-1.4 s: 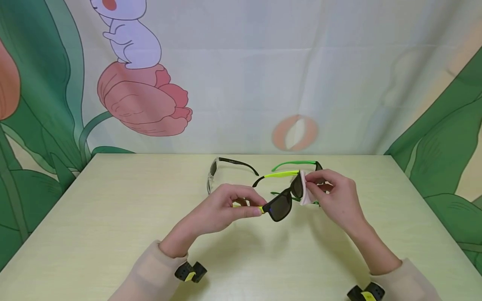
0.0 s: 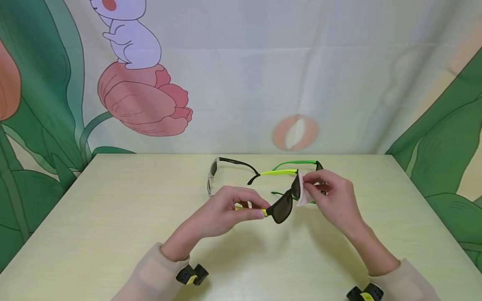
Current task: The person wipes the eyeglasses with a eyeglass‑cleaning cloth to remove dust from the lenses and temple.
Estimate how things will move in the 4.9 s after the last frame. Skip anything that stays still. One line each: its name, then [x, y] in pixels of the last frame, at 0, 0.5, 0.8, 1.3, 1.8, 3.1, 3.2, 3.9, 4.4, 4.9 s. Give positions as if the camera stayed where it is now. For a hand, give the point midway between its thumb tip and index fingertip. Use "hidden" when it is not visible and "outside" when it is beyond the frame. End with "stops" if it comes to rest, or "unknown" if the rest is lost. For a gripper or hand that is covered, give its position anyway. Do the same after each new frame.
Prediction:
black sunglasses with neon yellow temples: [289, 196] [289, 197] [288, 195] [288, 195] [290, 199] [294, 220] [293, 220] [290, 213] [289, 212] [290, 204]
pale pink cleaning cloth: [303, 190] [303, 190] [298, 193] [296, 193] [303, 190] [303, 191] [303, 191] [309, 190] [309, 188] [310, 183]
left hand: [259, 206] [258, 208] [258, 207] [258, 207] [260, 213] [258, 225] [257, 224] [252, 211] [251, 195] [248, 195]
right hand: [291, 180] [292, 179] [287, 183] [287, 183] [292, 180] [291, 181] [292, 182] [298, 178] [299, 177] [302, 172]

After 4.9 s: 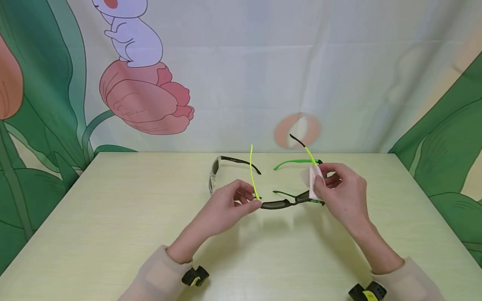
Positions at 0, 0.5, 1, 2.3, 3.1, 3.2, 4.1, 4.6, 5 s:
black sunglasses with neon yellow temples: [292, 203] [290, 200] [284, 193] [276, 188] [291, 192] [291, 194] [276, 201] [272, 203] [273, 204]
pale pink cleaning cloth: [312, 181] [311, 180] [309, 179] [307, 180] [275, 200] [274, 201] [273, 196] [268, 200] [269, 199]
left hand: [250, 194] [252, 194] [248, 186] [244, 182] [254, 187] [256, 189] [257, 195] stops
right hand: [304, 171] [303, 169] [301, 168] [300, 170] [267, 190] [264, 191] [265, 192] [258, 196] [259, 195]

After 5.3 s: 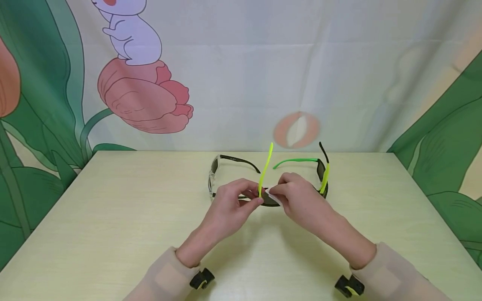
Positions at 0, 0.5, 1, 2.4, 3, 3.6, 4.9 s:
pale pink cleaning cloth: [272, 196] [268, 199] [273, 197] [289, 195] stops
right hand: [263, 191] [260, 195] [263, 191] [279, 184] [280, 181] [277, 181] [278, 185]

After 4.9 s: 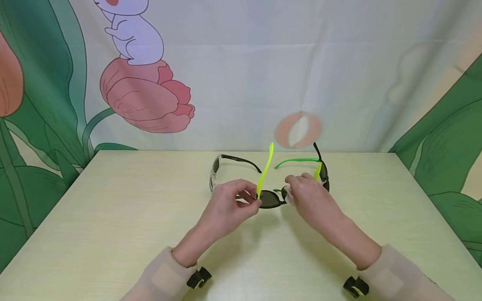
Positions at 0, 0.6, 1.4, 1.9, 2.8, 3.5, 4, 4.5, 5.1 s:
black sunglasses with neon yellow temples: [282, 201] [278, 201] [275, 201] [276, 209] [271, 216] [269, 218] [262, 214] [260, 204] [255, 189]
pale pink cleaning cloth: [288, 195] [293, 194] [309, 164] [294, 185] [299, 209] [298, 210] [293, 217] [291, 216] [281, 211]
left hand: [252, 196] [248, 194] [245, 191] [245, 192] [242, 193] [240, 193] [240, 181] [239, 173] [248, 181]
right hand: [279, 185] [283, 180] [300, 161] [286, 180] [288, 197] [293, 195] [285, 201] [284, 205] [275, 204]

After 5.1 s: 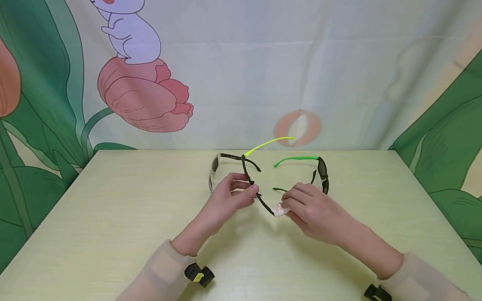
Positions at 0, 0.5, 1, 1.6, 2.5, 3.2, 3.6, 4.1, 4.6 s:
black sunglasses with neon yellow temples: [254, 188] [249, 185] [249, 186] [250, 191] [252, 190] [251, 189] [250, 189] [250, 191] [244, 191]
pale pink cleaning cloth: [280, 210] [275, 213] [278, 206] [284, 196] [280, 219] [275, 222] [265, 224] [267, 225] [286, 222]
right hand: [274, 202] [268, 204] [273, 192] [280, 183] [270, 213] [263, 215] [257, 217] [259, 216] [280, 211]

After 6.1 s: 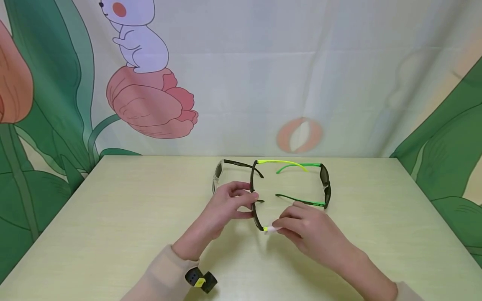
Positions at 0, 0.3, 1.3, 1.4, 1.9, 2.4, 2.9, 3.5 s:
black sunglasses with neon yellow temples: [252, 197] [248, 197] [250, 196] [250, 197] [246, 197] [239, 198] [244, 203] [247, 205]
pale pink cleaning cloth: [273, 229] [282, 228] [277, 227] [274, 228] [283, 226] [308, 212] [319, 190] [321, 188]
left hand: [249, 186] [245, 186] [247, 187] [247, 187] [243, 187] [237, 188] [241, 191] [244, 194]
right hand: [267, 220] [276, 218] [271, 217] [269, 218] [277, 216] [296, 200] [309, 180] [307, 177]

